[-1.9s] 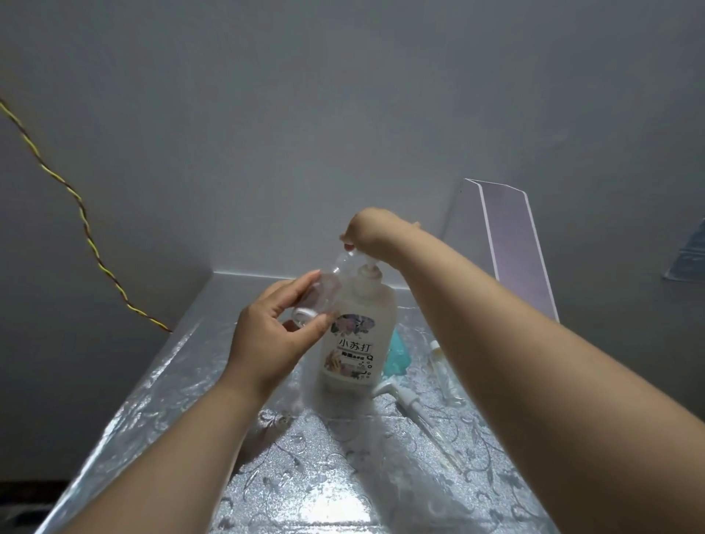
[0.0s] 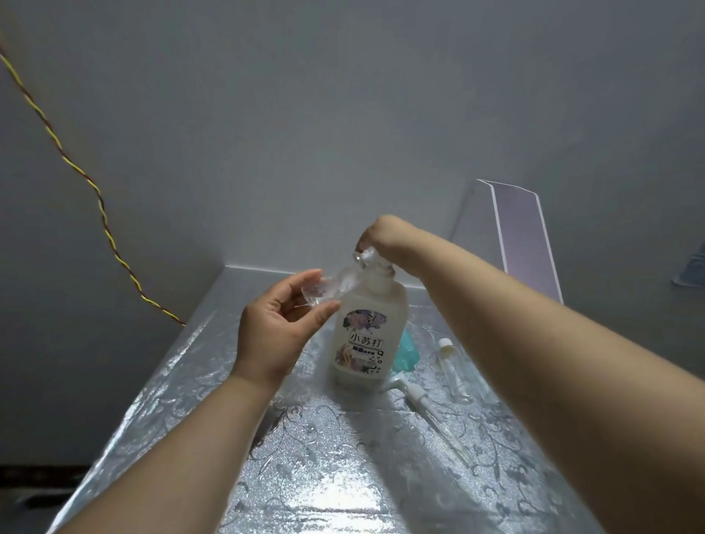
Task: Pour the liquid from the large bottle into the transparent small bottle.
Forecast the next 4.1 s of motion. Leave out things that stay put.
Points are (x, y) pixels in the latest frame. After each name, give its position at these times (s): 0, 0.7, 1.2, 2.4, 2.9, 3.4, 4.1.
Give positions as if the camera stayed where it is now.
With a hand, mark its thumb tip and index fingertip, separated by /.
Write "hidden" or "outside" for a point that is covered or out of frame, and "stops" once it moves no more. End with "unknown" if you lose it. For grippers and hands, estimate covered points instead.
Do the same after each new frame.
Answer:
right hand: (368, 244)/(366, 246) (358, 231)/(365, 239) (361, 242)/(366, 246) (366, 245)/(365, 244) unknown

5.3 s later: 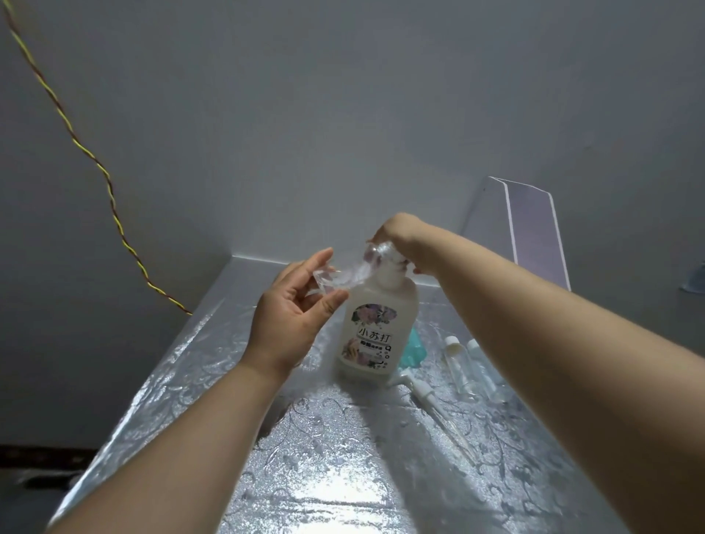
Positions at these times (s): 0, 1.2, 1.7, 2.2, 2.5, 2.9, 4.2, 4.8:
right hand: (374, 245)/(373, 245) (363, 245)/(365, 252) (360, 238)/(361, 247) (356, 226)/(361, 240) (368, 251)/(365, 254) (363, 241)/(364, 250) (361, 234)/(367, 248) (363, 231)/(369, 244)

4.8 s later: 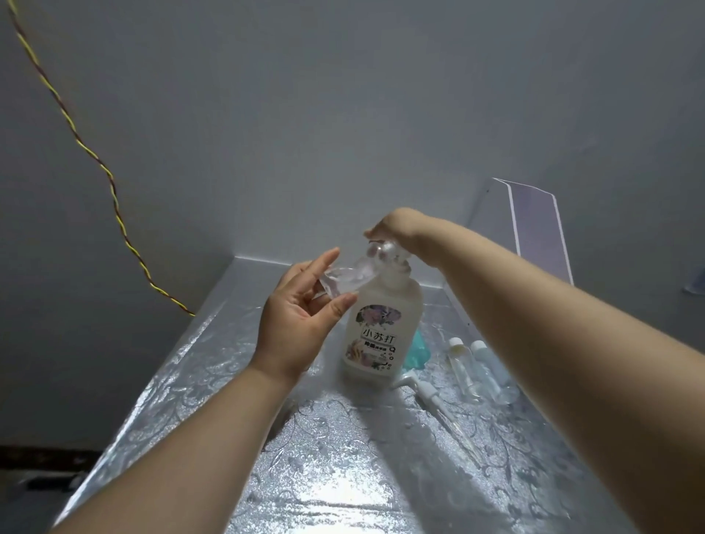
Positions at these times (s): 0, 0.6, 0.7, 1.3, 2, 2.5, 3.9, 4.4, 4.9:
left hand: (353, 295)/(336, 245) (351, 295)/(334, 245) (352, 296)/(334, 246) (352, 293)/(332, 243) (351, 292)/(330, 240) (355, 295)/(332, 241) (349, 291)/(327, 243) (356, 291)/(336, 266) (356, 291)/(341, 265)
right hand: (368, 232)/(373, 245) (369, 235)/(371, 244) (368, 243)/(371, 244) (372, 246)/(373, 247) (375, 237)/(373, 244) (373, 235)/(374, 246) (369, 244)/(372, 248) (375, 235)/(374, 244) (367, 225)/(370, 243)

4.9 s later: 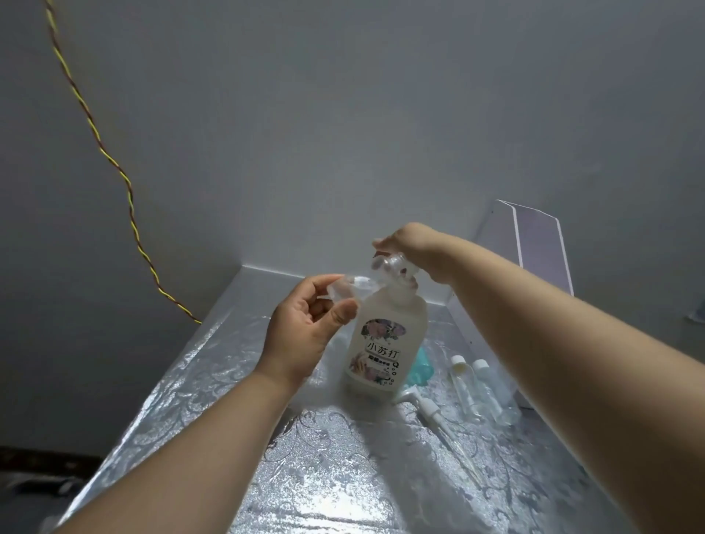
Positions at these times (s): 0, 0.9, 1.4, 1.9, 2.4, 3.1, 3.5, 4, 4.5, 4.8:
right hand: (375, 241)/(377, 258) (385, 262)/(382, 263) (390, 259)/(384, 258) (381, 248)/(384, 258) (380, 241)/(382, 256) (378, 235)/(379, 258) (383, 254)/(385, 258) (379, 234)/(378, 256) (379, 218)/(380, 249) (381, 231)/(376, 262)

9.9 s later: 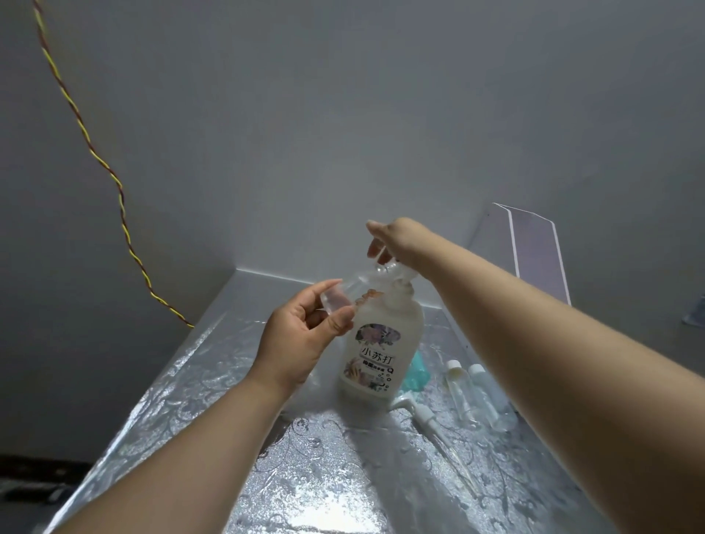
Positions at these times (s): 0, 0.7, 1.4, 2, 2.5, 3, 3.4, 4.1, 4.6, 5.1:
small transparent bottle with cartoon print: (351, 292) (351, 296) (353, 296) (351, 297) (351, 295) (351, 297) (351, 296) (350, 302) (353, 299) (389, 327)
left hand: (360, 310)/(345, 279) (364, 313)/(347, 280) (365, 318)/(350, 281) (363, 316)/(348, 280) (357, 321)/(346, 285) (360, 318)/(347, 288) (361, 315)/(348, 283) (358, 322)/(348, 291) (355, 311)/(358, 302) (377, 350)/(391, 337)
right hand: (369, 222)/(368, 258) (368, 225)/(369, 260) (370, 226)/(372, 261) (364, 221)/(365, 257) (361, 205)/(365, 243) (362, 218)/(362, 257) (362, 220)/(367, 258) (379, 206)/(374, 242) (430, 240)/(428, 260) (429, 390)/(447, 403)

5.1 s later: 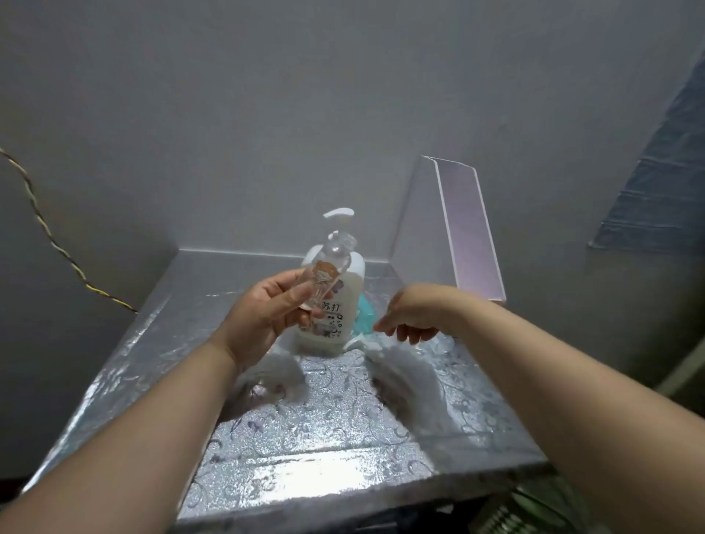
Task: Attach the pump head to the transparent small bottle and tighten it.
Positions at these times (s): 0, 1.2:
small transparent bottle with cartoon print: (326, 272) (338, 290)
small white pump head with tube: (379, 356) (393, 180)
left hand: (315, 291)/(331, 282) (335, 315)/(346, 299)
right hand: (376, 328)/(392, 337) (402, 151)/(394, 162)

